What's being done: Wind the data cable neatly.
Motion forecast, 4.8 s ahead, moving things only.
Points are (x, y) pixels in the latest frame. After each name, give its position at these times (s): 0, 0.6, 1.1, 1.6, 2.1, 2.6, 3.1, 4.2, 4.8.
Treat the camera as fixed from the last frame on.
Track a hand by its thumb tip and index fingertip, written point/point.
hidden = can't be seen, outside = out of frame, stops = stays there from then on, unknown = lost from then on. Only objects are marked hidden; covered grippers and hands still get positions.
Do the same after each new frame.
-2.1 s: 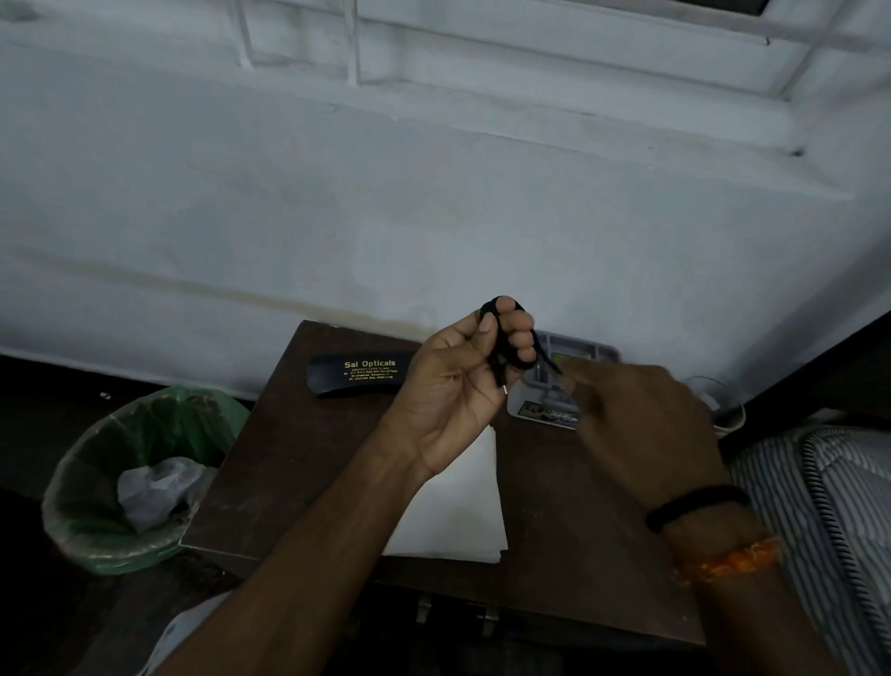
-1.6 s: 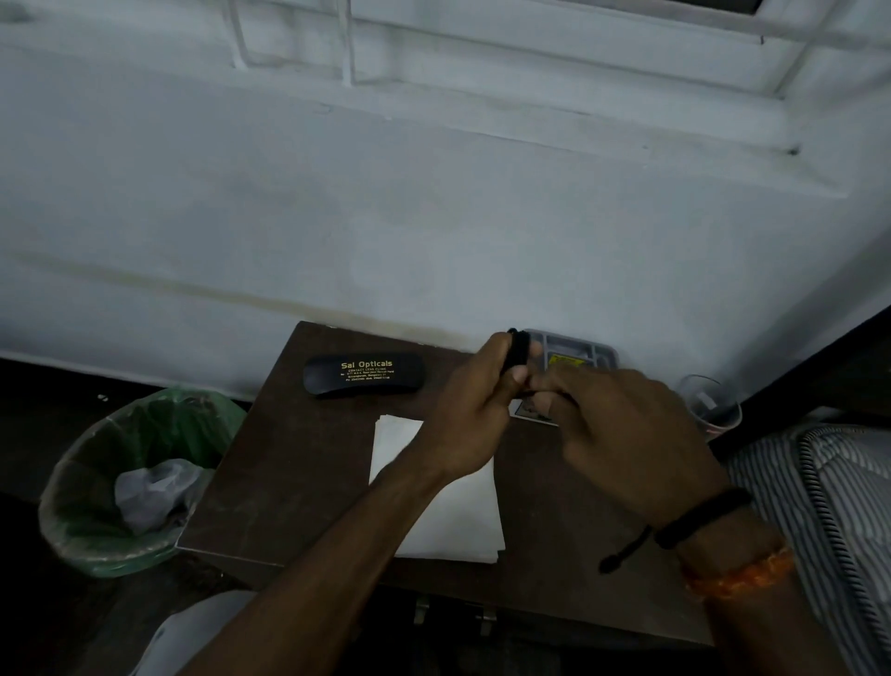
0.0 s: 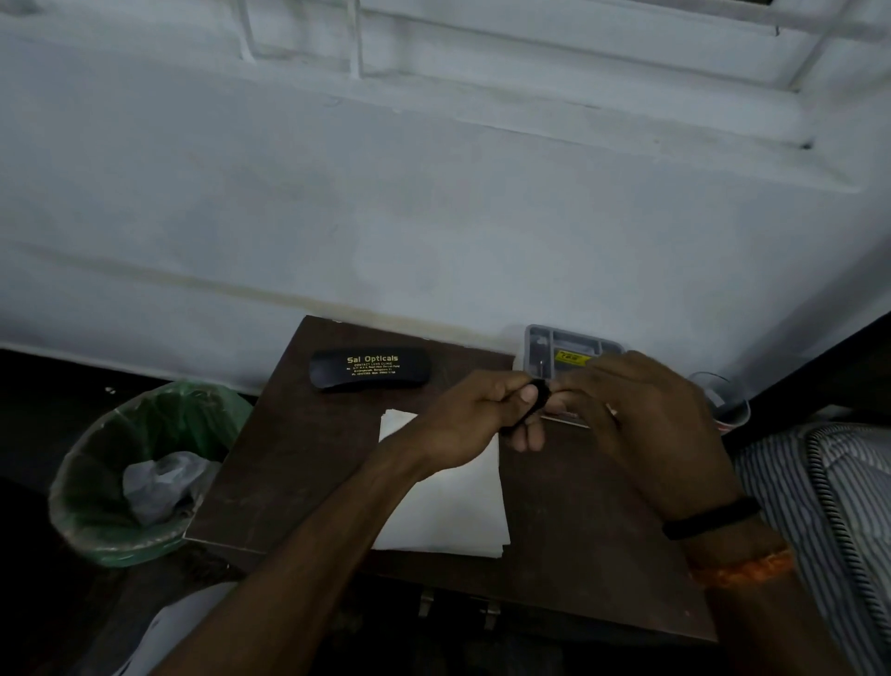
black data cable: (535, 397) (534, 421) (521, 407) (519, 398) (520, 402) (531, 402) (530, 400) (498, 377) (497, 385)
left hand: (531, 385)/(544, 419) (540, 391)/(557, 433) (518, 374)/(543, 401) (515, 383)/(523, 370) (510, 375)/(528, 354) (523, 379)/(534, 350) (520, 376)/(525, 343) (487, 354)/(484, 336) (486, 365)/(491, 349)
right hand: (573, 392)/(558, 390) (568, 392)/(539, 385) (533, 405)/(516, 376) (546, 388)/(539, 372) (560, 388)/(543, 374) (559, 367)/(544, 366) (550, 373)/(542, 365) (519, 406)/(512, 384) (507, 409)/(519, 402)

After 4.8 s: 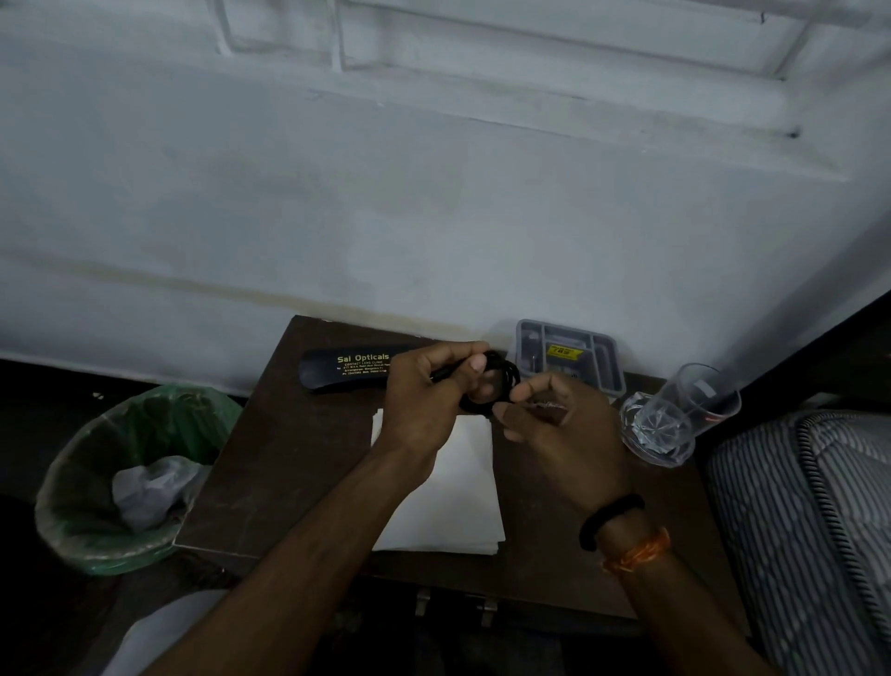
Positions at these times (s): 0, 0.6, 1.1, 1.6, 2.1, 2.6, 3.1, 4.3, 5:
black data cable: (489, 382) (495, 397) (485, 395) (485, 397) (492, 401) (508, 402) (499, 401) (459, 364) (452, 370)
left hand: (477, 362)/(481, 345) (480, 382)/(495, 361) (461, 376)/(480, 358) (468, 367)/(484, 365) (476, 385)/(495, 367) (486, 408)/(505, 367) (485, 403)/(491, 400) (448, 364)/(444, 358) (391, 404)/(385, 389)
right hand: (499, 406)/(511, 399) (487, 428)/(497, 451) (521, 412)/(514, 416) (537, 396)/(524, 378) (501, 397)/(489, 389) (519, 403)/(501, 402) (502, 409)/(515, 386) (466, 373)/(485, 363) (499, 436)/(498, 441)

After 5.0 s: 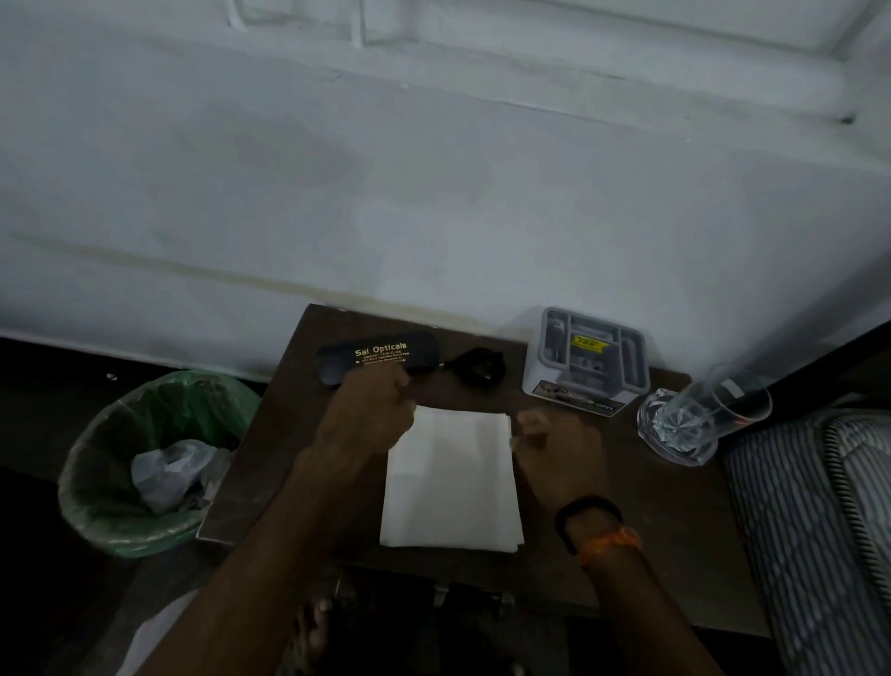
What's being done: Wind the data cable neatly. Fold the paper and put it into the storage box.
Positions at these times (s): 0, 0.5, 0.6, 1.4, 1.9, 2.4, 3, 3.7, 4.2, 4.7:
stack of white paper napkins: (451, 478) (451, 478) (451, 478) (452, 477) (467, 440) (481, 403) (482, 398) (501, 359) (471, 387) (480, 397)
left hand: (412, 401)/(404, 385) (422, 469)/(411, 385) (417, 474)/(417, 395) (423, 470)/(424, 390) (439, 405)/(437, 378) (458, 405)/(455, 362) (449, 395)/(446, 389) (408, 323)/(463, 378) (457, 400)/(469, 375) (461, 409)/(468, 376)
right hand: (520, 435)/(519, 439) (474, 465)/(501, 406) (473, 467)/(495, 417) (481, 454)/(491, 442) (504, 407)/(512, 378) (493, 408)/(489, 379) (506, 408)/(494, 384) (516, 381)/(494, 359) (495, 394)/(498, 371) (500, 399)/(503, 361)

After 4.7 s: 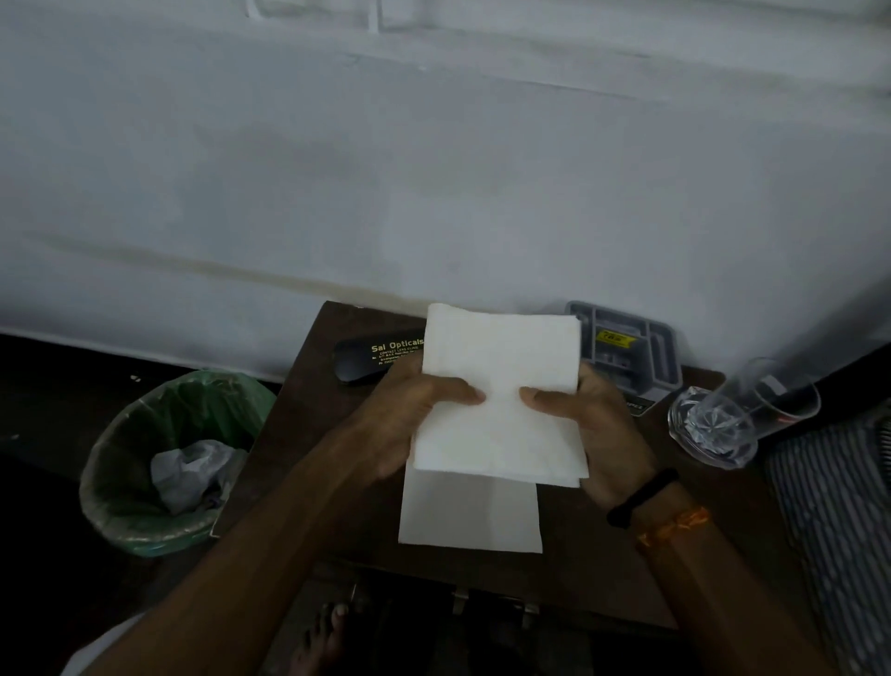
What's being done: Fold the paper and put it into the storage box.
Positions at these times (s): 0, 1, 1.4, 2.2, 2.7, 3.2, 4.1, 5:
stack of white paper napkins: (501, 393) (499, 393) (525, 373) (577, 347) (585, 364) (645, 276) (664, 265) (653, 276)
left hand: (482, 403)/(489, 368) (443, 377)/(472, 384) (484, 379)/(479, 385) (547, 389)/(517, 358) (591, 356)/(563, 335) (648, 268)/(637, 247) (630, 299)/(631, 267) (615, 317)/(605, 290)
right hand: (523, 392)/(525, 353) (557, 363)/(530, 383) (563, 378)/(579, 341) (566, 371)/(563, 357) (596, 376)/(597, 339) (647, 309)/(659, 314) (656, 316)/(671, 307) (647, 323)/(656, 326)

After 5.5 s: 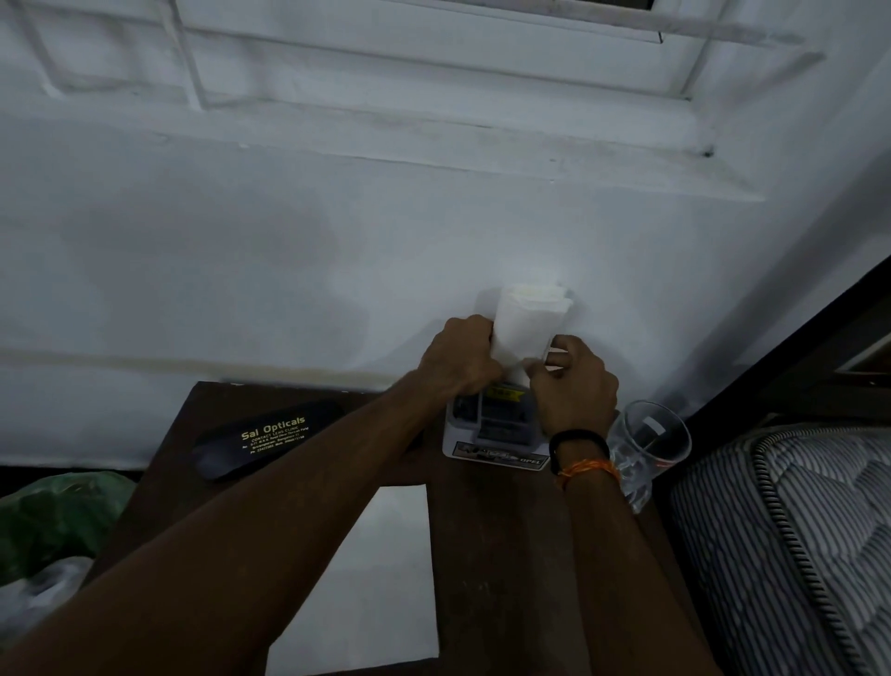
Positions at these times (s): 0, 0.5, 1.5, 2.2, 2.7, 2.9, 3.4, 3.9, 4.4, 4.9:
stack of white paper napkins: (529, 329) (526, 332) (523, 349) (520, 353) stops
stack of white paper napkins: (366, 581) (366, 581) (366, 581) (366, 581) (366, 581) (366, 581) (366, 581) (354, 573) (367, 493) (384, 490)
left hand: (504, 372)/(488, 349) (499, 364)/(489, 344) (504, 371)/(501, 334) (500, 365)/(493, 343) (455, 362)/(439, 345) (393, 420)/(378, 421) (344, 580)/(352, 543) (339, 585)/(344, 541) (338, 464)/(286, 432) (356, 481)/(371, 454)
right hand: (532, 359)/(543, 344) (530, 368)/(537, 364) (530, 359)/(551, 330) (535, 365)/(545, 356) (549, 365)/(542, 335) (454, 433)/(443, 429) (393, 547)/(435, 517) (378, 550)/(428, 512) (395, 504)/(394, 469) (399, 490)/(400, 443)

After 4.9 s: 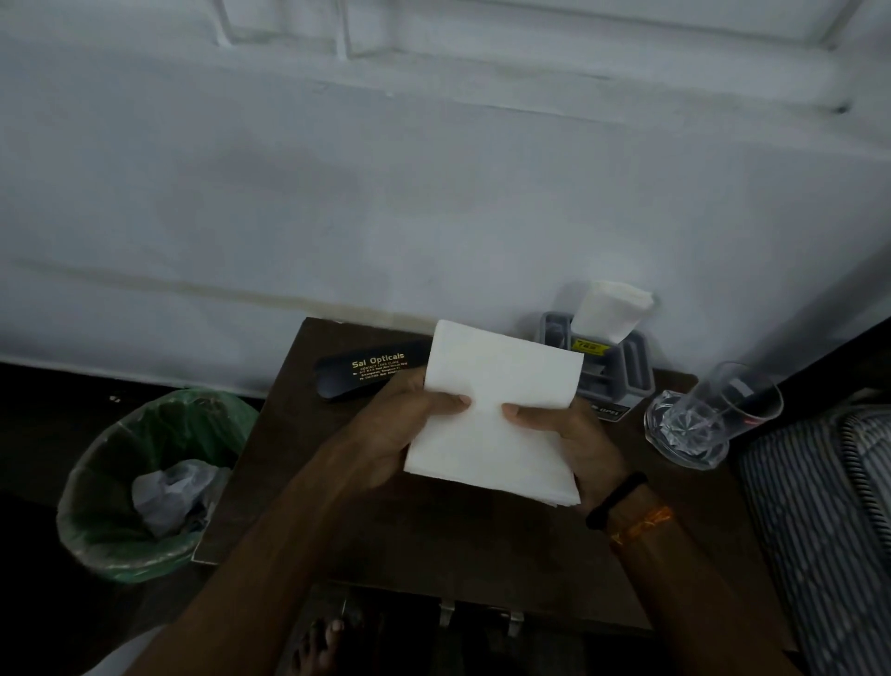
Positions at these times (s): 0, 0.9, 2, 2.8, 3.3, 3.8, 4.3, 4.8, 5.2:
stack of white paper napkins: (496, 413) (521, 398) (544, 386) (571, 374) (554, 398) (625, 309) (634, 304) (628, 304) (620, 315)
left hand: (468, 404)/(478, 384) (461, 389)/(475, 386) (516, 418)/(505, 389) (558, 411)/(532, 354) (538, 375)/(535, 372) (591, 323)/(603, 294) (600, 323)/(593, 311) (586, 352)/(576, 314) (580, 348)/(572, 318)
right hand: (507, 415)/(502, 378) (563, 390)/(568, 396) (575, 375)/(565, 369) (570, 383)/(559, 376) (547, 423)/(540, 403) (631, 344)/(629, 345) (630, 338)/(643, 355) (620, 344)/(626, 344) (614, 361)/(621, 354)

